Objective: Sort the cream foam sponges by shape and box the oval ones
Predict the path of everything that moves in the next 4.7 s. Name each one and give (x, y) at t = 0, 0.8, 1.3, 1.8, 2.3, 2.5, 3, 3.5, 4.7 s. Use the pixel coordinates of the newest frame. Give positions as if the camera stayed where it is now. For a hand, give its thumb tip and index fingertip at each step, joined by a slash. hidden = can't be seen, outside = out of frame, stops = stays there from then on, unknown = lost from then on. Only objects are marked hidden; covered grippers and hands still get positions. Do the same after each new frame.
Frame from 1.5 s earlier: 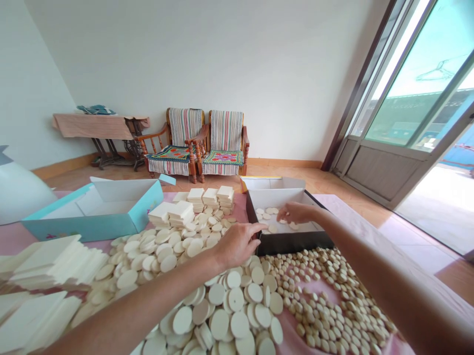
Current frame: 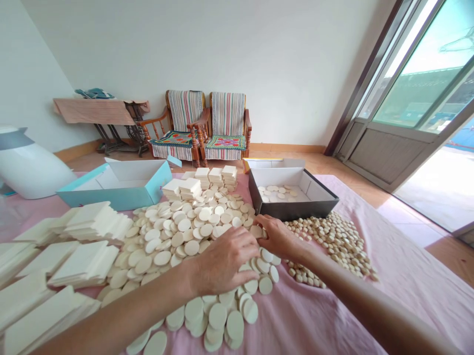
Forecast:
left hand: (260, 281)/(258, 263) (254, 325)/(247, 326) (245, 300)/(249, 301) (236, 279)/(244, 280) (232, 276)/(239, 276) (232, 275)/(239, 275) (229, 274)/(237, 274) stops
right hand: (263, 239)/(255, 230) (294, 184)/(294, 180) (273, 286)/(252, 243) (264, 273)/(250, 249) (266, 277)/(254, 246) (264, 278)/(258, 251) (269, 257)/(261, 251) (270, 240)/(262, 241) (287, 286)/(274, 271)

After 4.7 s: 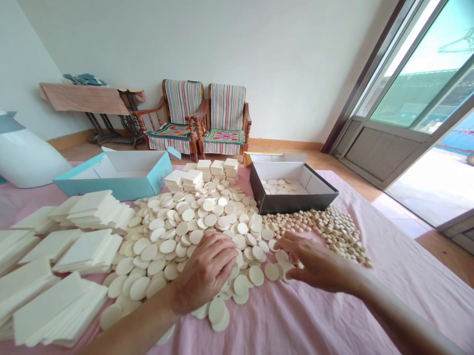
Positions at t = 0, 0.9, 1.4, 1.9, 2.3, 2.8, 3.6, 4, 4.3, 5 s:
cream oval foam sponge: (287, 276) (287, 276) (287, 276) (287, 276) (287, 276) (287, 276) (290, 225) hidden hidden hidden
cream oval foam sponge: (272, 271) (272, 271) (272, 271) (272, 271) (272, 271) (272, 271) (272, 271) (272, 271) (269, 269) (290, 184)
cream oval foam sponge: hidden (267, 235) (268, 234) (276, 231) (283, 227) hidden hidden hidden hidden hidden
left hand: (234, 259)/(241, 260) (233, 260)/(241, 260) (221, 249)/(231, 247) (219, 247)/(228, 246) (219, 248)/(228, 246) (219, 248)/(227, 246) (221, 249)/(230, 247) (220, 249)/(229, 248) (219, 249)/(228, 247) (215, 245)/(223, 243)
right hand: (289, 272)/(277, 259) (298, 180)/(295, 178) (271, 237)/(267, 236) unknown

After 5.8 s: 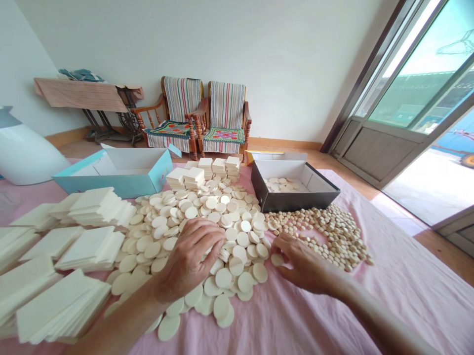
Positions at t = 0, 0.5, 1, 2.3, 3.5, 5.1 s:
cream oval foam sponge: (278, 259) (291, 186) hidden hidden hidden hidden
cream oval foam sponge: hidden hidden hidden (259, 226) (262, 232) (281, 178)
right hand: (282, 258)/(277, 256) (288, 190)/(286, 187) (272, 247)/(264, 243) (259, 228)/(257, 224) (264, 236)/(259, 232) (283, 182)/(282, 180)

